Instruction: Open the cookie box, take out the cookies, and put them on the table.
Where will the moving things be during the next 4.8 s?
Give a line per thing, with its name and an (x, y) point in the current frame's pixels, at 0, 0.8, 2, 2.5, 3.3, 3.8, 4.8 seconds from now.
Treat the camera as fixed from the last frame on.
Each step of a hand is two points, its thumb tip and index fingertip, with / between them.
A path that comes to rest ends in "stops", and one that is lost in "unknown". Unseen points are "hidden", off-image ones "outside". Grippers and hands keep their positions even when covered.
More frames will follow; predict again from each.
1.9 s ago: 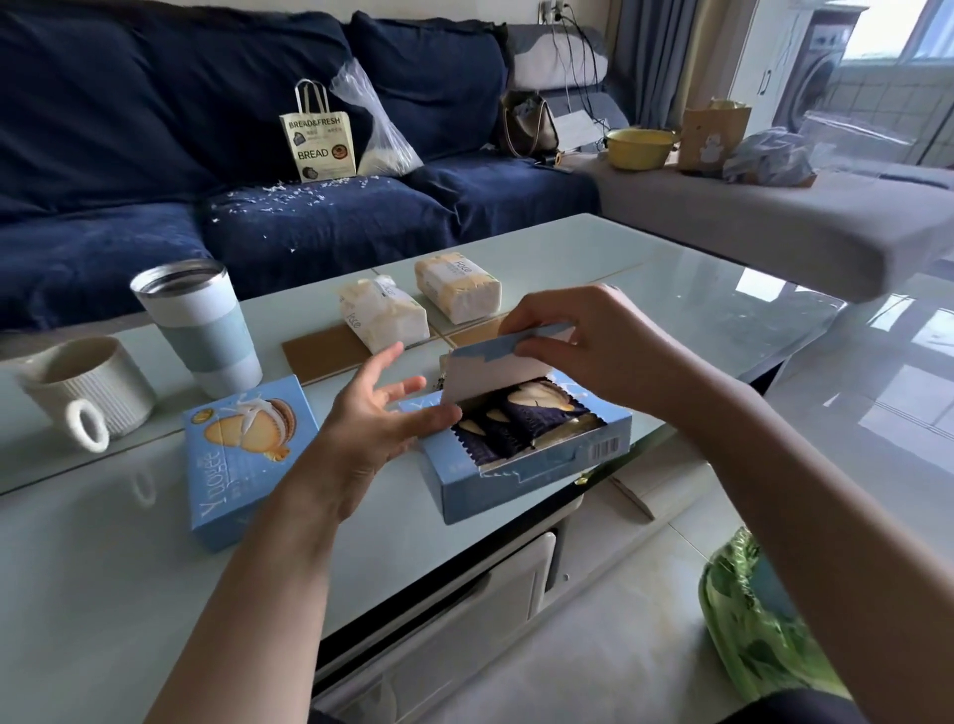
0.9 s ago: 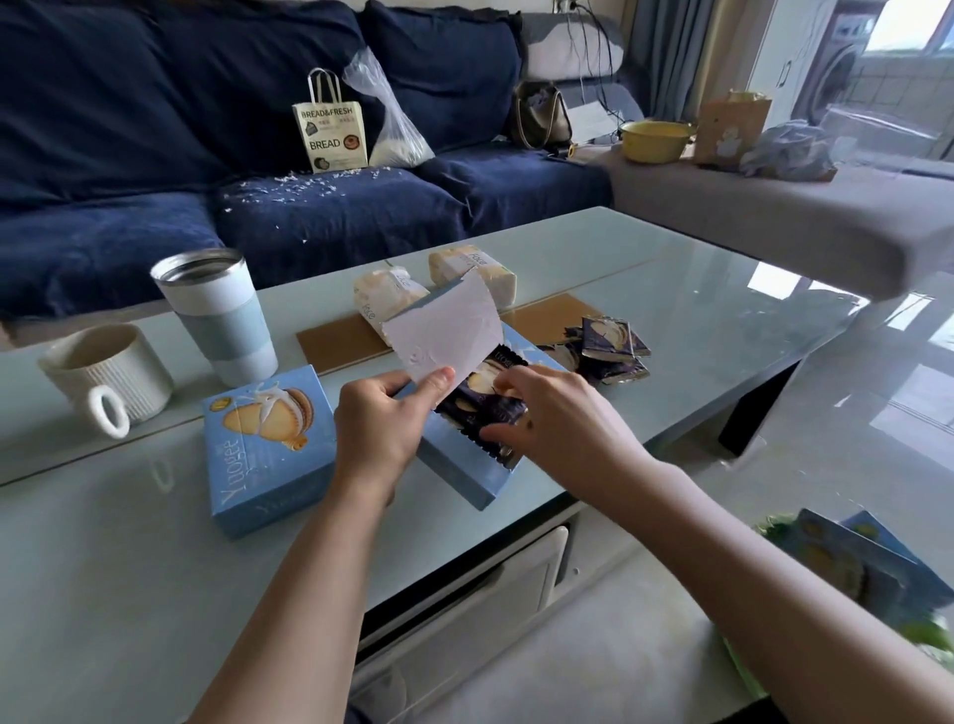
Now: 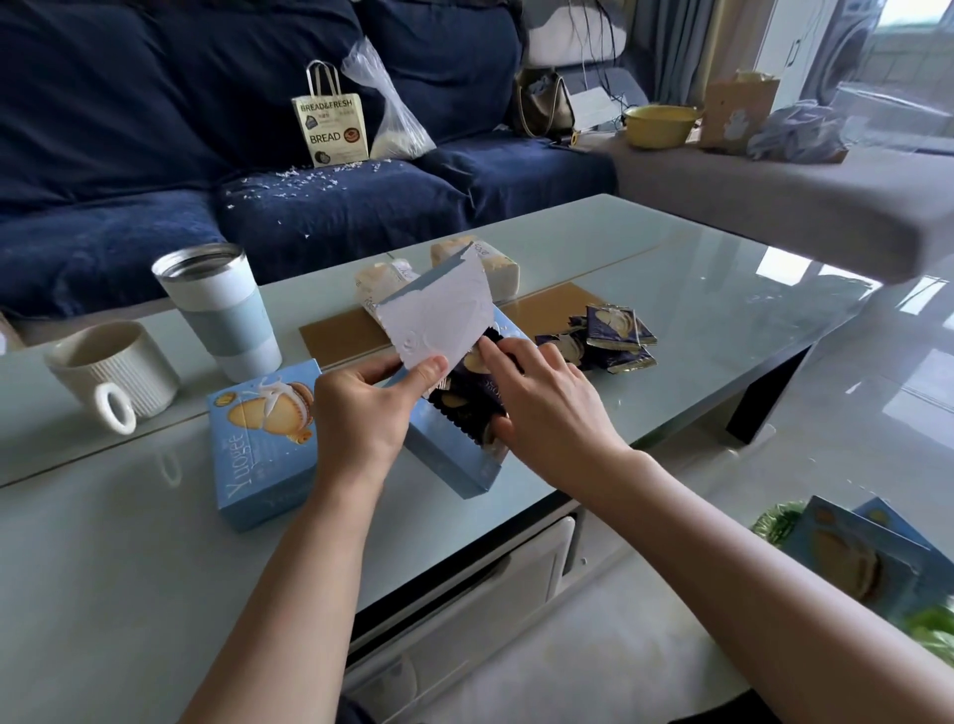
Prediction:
light blue cookie box: (462, 415) (443, 423) (391, 445) (348, 388) (355, 377) (420, 396) (420, 393)
bunch of dark blue cookie packets: (470, 391) (448, 403) (400, 418) (418, 400) (451, 453) stops
bunch of dark blue cookie packets: hidden hidden hidden (371, 359) (382, 348) (449, 348) (433, 384)
left hand: (442, 355)/(428, 356) (410, 367)/(408, 393) (365, 381)/(355, 398) (303, 362)/(300, 401) (306, 357)/(306, 399) (390, 357)/(382, 369) (382, 356)/(381, 383)
right hand: (495, 424)/(484, 337) (456, 445)/(460, 347) (440, 430)/(424, 381) (428, 419)/(399, 371) (412, 420)/(433, 354) (433, 385)/(447, 311) (414, 399)/(458, 351)

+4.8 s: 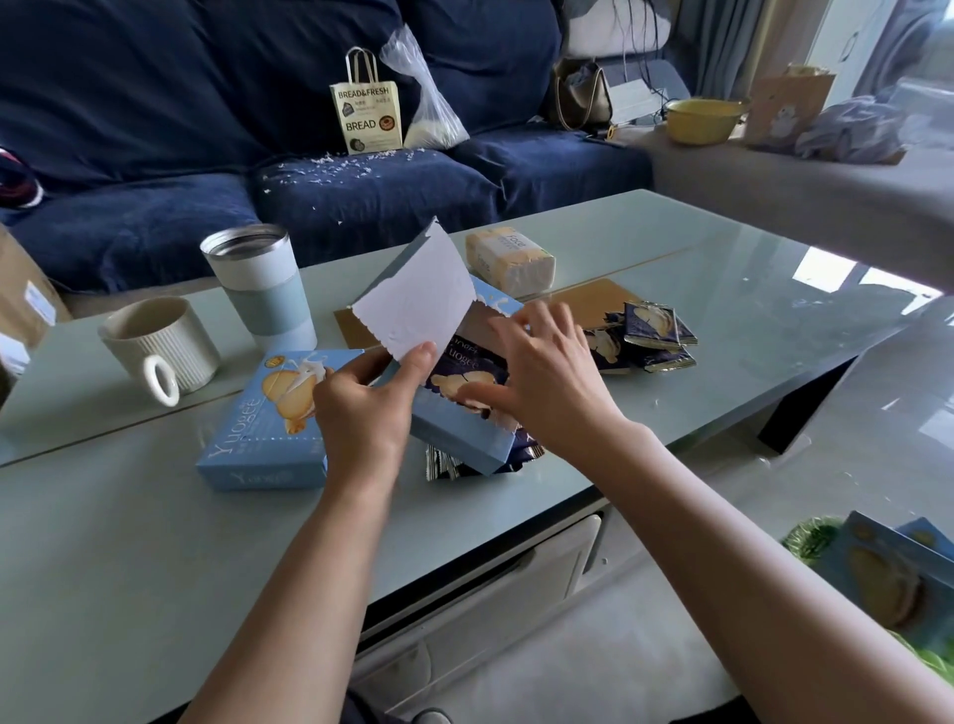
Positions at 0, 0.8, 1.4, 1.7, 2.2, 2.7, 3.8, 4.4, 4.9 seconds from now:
light blue cookie box: (459, 381) (384, 346) (428, 352) (522, 348) (775, 420) outside (886, 589) (892, 574) (892, 574)
bunch of dark blue cookie packets: (465, 373) (500, 347) (508, 354) (497, 354) (480, 354) stops
left hand: (424, 342)/(421, 369) (320, 323)/(325, 335) (363, 326)/(369, 338) (452, 321)/(468, 329) (742, 431)/(696, 382) (938, 543)/(903, 526) (849, 575)/(832, 543) (823, 495)/(811, 478) (556, 398)/(556, 391)
right hand: (453, 387)/(497, 340) (488, 353)/(496, 343) (513, 331)/(518, 368) (609, 295)/(556, 336) (919, 370)/(812, 417) outside (923, 623)/(951, 612) (907, 523)/(930, 472) (640, 449)/(631, 408)

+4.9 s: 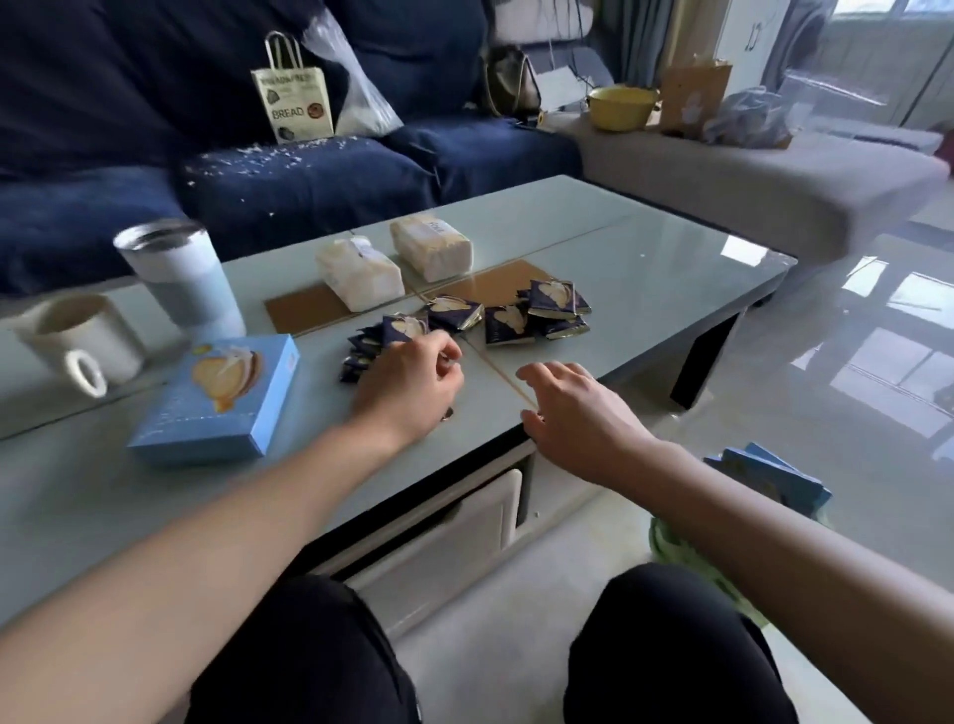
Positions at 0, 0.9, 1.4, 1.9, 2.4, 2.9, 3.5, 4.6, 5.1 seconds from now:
light blue cookie box: (219, 396) (235, 396) (240, 388) (354, 315) (438, 317) (456, 321) (448, 321) (460, 301) (459, 290)
left hand: (455, 363)/(457, 358) (202, 407)/(148, 396) (216, 386)/(184, 411) (321, 322)/(305, 331) (419, 329)/(402, 318) (441, 334)/(409, 315) (446, 321)/(404, 314) (473, 303)/(452, 275) (460, 295)/(453, 288)
right hand: (526, 400)/(521, 367) (257, 406)/(289, 415) (250, 384)/(279, 409) (381, 327)/(369, 318) (427, 336)/(480, 286) (441, 348)/(490, 297) (469, 326)/(498, 303) (476, 320)/(450, 308) (464, 315)/(440, 309)

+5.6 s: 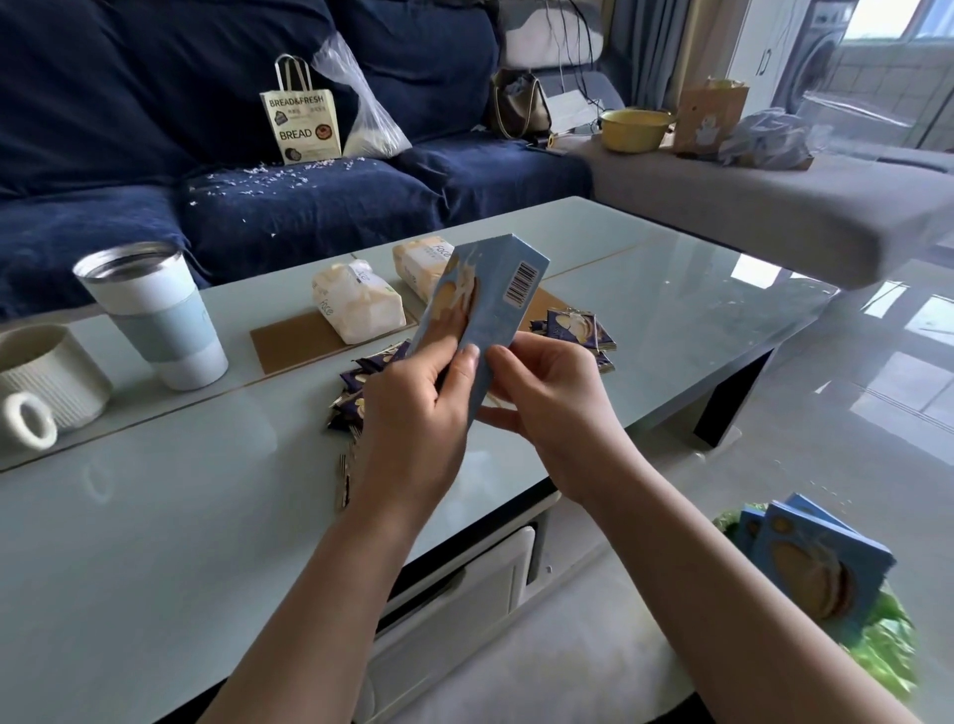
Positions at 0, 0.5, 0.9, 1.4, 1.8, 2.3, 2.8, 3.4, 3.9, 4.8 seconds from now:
light blue cookie box: (477, 321) (482, 326) (483, 329) (485, 310) (453, 334) (462, 359) (452, 367) (443, 354) (461, 372) (444, 347)
left hand: (470, 345)/(479, 385) (480, 350)/(484, 385) (472, 343)/(469, 386) (444, 327)/(392, 314) (430, 357)/(406, 326) (429, 377)/(391, 320) (445, 374)/(417, 321) (466, 390)/(401, 314) (458, 396)/(411, 310) (458, 380)/(389, 300)
right hand: (489, 353)/(463, 360) (493, 359)/(468, 359) (495, 358)/(469, 354) (518, 331)/(499, 317) (502, 363)/(540, 271) (476, 387)/(463, 370) (487, 380)/(481, 379) (491, 372)/(477, 370) (479, 372)/(468, 359) (479, 378)/(460, 354)

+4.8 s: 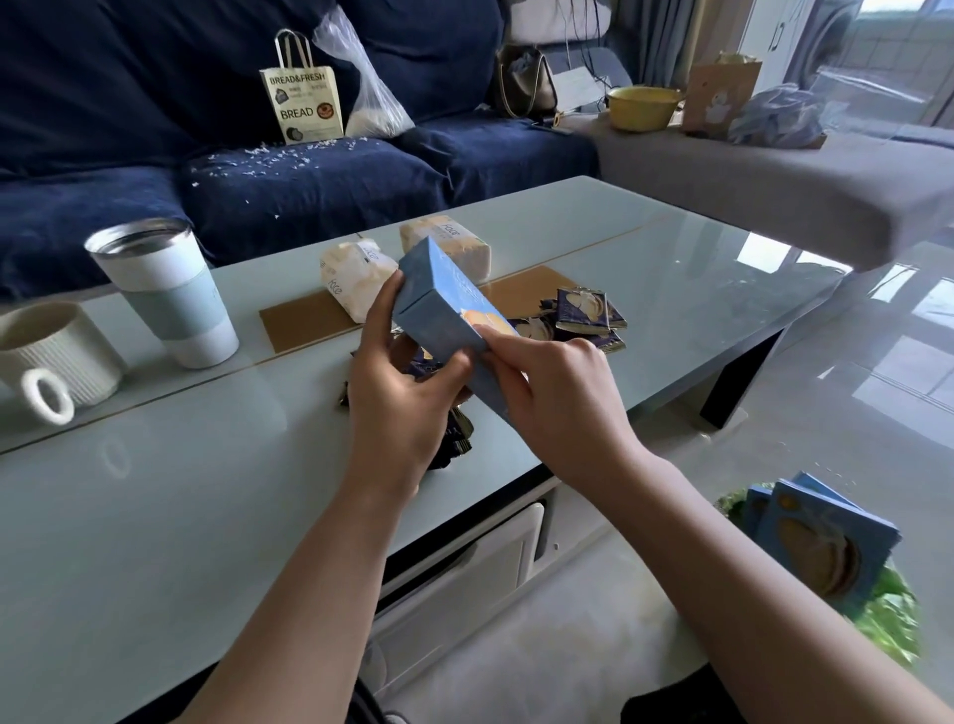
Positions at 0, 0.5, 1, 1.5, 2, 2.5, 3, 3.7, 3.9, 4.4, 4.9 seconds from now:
light blue cookie box: (459, 321) (460, 318) (476, 345) (483, 346) (489, 348) (478, 352) (478, 342) (465, 337) (469, 337) (484, 349) (492, 341)
bunch of dark blue cookie packets: hidden hidden hidden hidden hidden hidden hidden (471, 347) (477, 364) (495, 354) (503, 346)
left hand: (473, 354)/(403, 274) (459, 344)/(399, 276) (470, 355)/(415, 279) (473, 359)/(423, 278) (467, 353)/(420, 274) (430, 319)/(425, 302) (428, 318)/(412, 298) (401, 310)/(390, 297) (405, 311)/(394, 297) (422, 319)/(411, 298) (425, 334)/(395, 280)
right hand: (495, 351)/(475, 328) (505, 362)/(472, 309) (517, 371)/(488, 364) (515, 373)/(489, 376) (495, 367)/(497, 296) (495, 347)/(480, 309) (494, 375)/(489, 330) (564, 338)/(532, 332) (556, 353)/(530, 324) (587, 354)/(541, 347) (562, 304)/(560, 323)

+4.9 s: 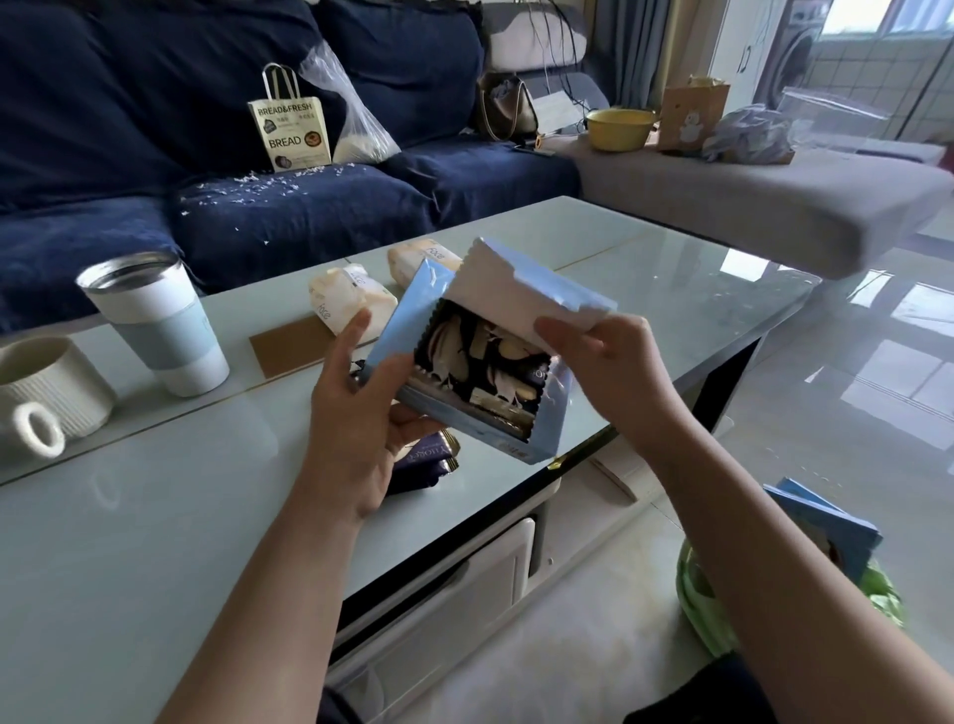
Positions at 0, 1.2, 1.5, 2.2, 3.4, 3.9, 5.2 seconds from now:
light blue cookie box: (474, 363) (461, 427) (402, 412) (150, 445) (103, 517) (77, 479) (151, 474)
bunch of dark blue cookie packets: (484, 367) (473, 420) (412, 400) (185, 417) (121, 498) (219, 478) (256, 510)
bunch of dark blue cookie packets: hidden hidden hidden hidden hidden (86, 473) (186, 476)
left hand: (409, 358)/(380, 307) (421, 360)/(388, 406) (368, 340)/(353, 356) (77, 387)/(81, 404) (32, 464)/(40, 498) outside (91, 418)/(97, 436)
right hand: (540, 326)/(538, 343) (515, 338)/(511, 310) (409, 426)/(430, 350) (195, 490)/(219, 358) (175, 526)/(168, 455) (256, 513)/(253, 441) (109, 482)/(180, 476)

